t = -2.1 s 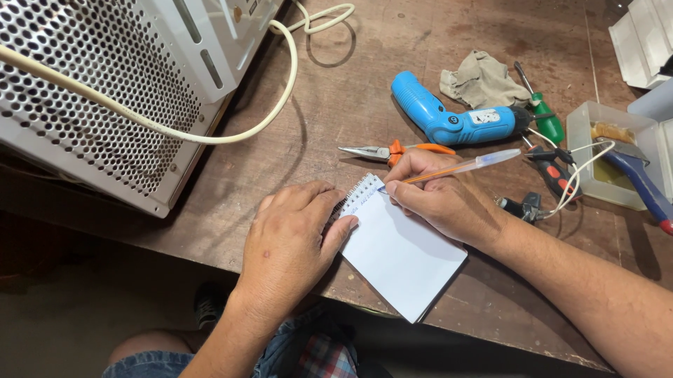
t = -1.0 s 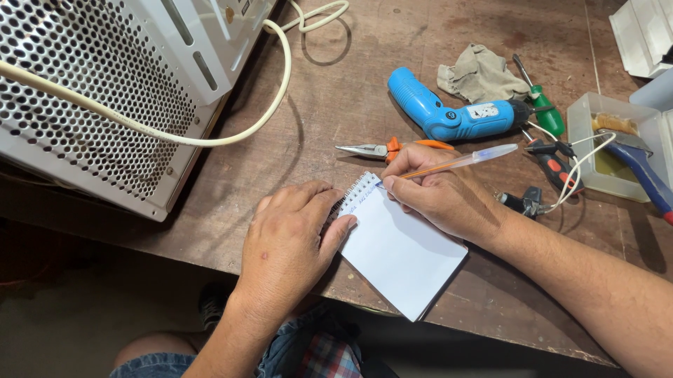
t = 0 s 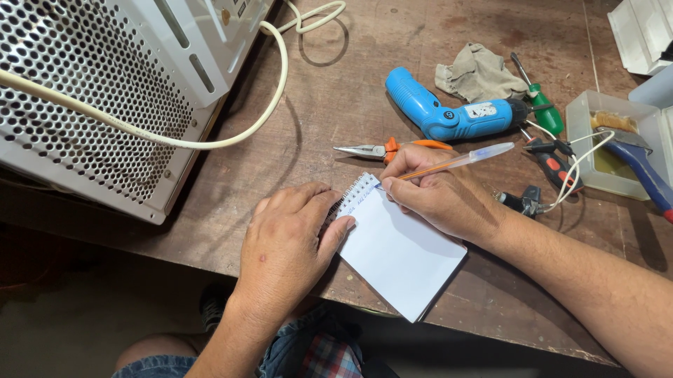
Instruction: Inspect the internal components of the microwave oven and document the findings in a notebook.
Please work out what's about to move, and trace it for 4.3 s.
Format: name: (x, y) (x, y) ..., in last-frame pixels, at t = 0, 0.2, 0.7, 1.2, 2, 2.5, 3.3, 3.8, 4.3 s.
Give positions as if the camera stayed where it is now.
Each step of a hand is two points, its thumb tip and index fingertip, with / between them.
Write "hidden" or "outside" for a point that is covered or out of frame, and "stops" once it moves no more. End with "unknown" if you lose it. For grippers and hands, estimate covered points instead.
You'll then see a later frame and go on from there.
orange ballpoint pen: (445, 166) (445, 167) (446, 166) (432, 166) (427, 173) (426, 173) (426, 173) (437, 167) (446, 168)

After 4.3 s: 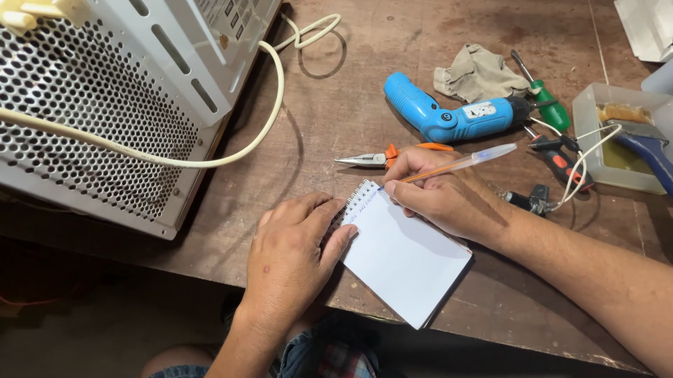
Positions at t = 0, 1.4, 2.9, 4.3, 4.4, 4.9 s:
orange ballpoint pen: (448, 168) (456, 168) (450, 221) (413, 269) stops
small white spiral notepad: (405, 256) (403, 256) (399, 245) (355, 262) stops
left hand: (353, 230)/(340, 203) (329, 219)/(327, 201) outside (338, 316)/(335, 284) (336, 316)/(334, 284) (325, 311)/(333, 287)
right hand: (390, 187)/(392, 194) (391, 184)/(391, 190) (388, 215)/(378, 205) (348, 279)/(349, 272) stops

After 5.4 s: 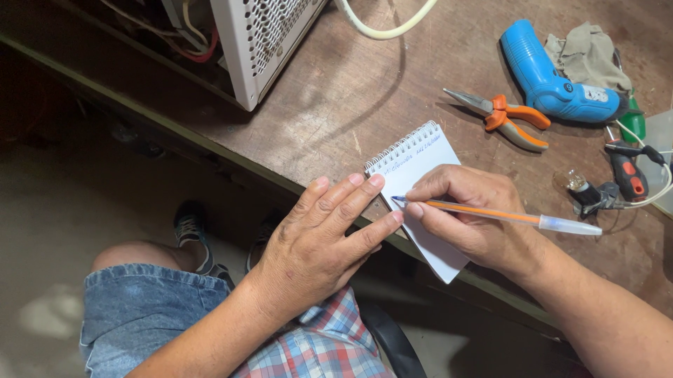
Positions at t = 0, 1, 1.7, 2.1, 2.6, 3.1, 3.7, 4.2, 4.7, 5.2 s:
orange ballpoint pen: (496, 215) (454, 187) (457, 183) (463, 184) (468, 183) (471, 186) (505, 205) (492, 210) (498, 203) (491, 215)
small white spiral notepad: (427, 198) (423, 178) (425, 181) (423, 185) (426, 191) (428, 194) (429, 204) stops
left hand: (375, 235)/(400, 215) (371, 231)/(399, 207) (367, 224)/(396, 211) (359, 225)/(393, 208) (365, 227)/(394, 205) (362, 227)/(393, 206) (363, 234)/(399, 216) (358, 226)/(395, 212) stops
right hand: (413, 208)/(411, 205) (423, 192)/(419, 184) (433, 191)/(431, 181) (430, 185)/(428, 179) (431, 184)/(426, 177) (430, 187)/(423, 181) (427, 208)/(425, 204) (417, 207)/(412, 201) (423, 196)/(419, 196) (415, 209)/(410, 205)

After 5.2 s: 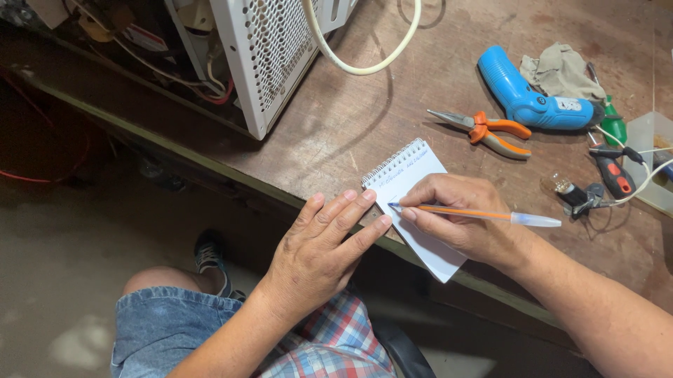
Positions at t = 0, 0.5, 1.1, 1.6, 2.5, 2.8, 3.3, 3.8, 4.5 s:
orange ballpoint pen: (475, 214) (481, 211) (484, 202) (486, 204) (481, 210) (482, 208) (479, 210) (491, 196) (484, 210)
right hand: (407, 214)/(402, 211) (410, 212)/(409, 213) (416, 202)/(413, 203) (414, 206)/(416, 208) (411, 211)/(407, 208) (413, 209)/(408, 209) (412, 209)/(405, 206) (419, 198)/(420, 202) (412, 211)/(409, 210)

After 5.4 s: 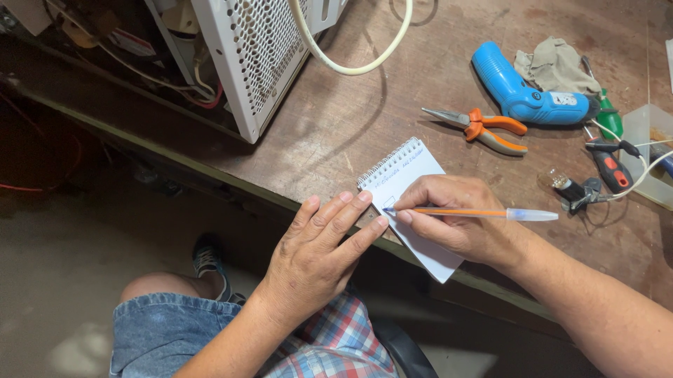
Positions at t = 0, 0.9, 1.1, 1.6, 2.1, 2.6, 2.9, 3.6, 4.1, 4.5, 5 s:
orange ballpoint pen: (471, 213) (477, 205) (477, 206) (457, 185) (466, 182) (481, 199) stops
small white spiral notepad: (416, 208) (417, 207) (418, 210) (412, 186) (415, 187) (420, 204) stops
left hand: (353, 237)/(383, 220) (353, 236)/(384, 219) (353, 239)/(384, 221) (365, 229)/(387, 213) (366, 233)/(389, 209) (356, 233)/(389, 215) stops
right hand: (401, 215)/(399, 215) (406, 211)/(404, 211) (408, 211)/(406, 209) (421, 187)/(418, 186) (427, 183)/(423, 181) (414, 204)/(413, 203) stops

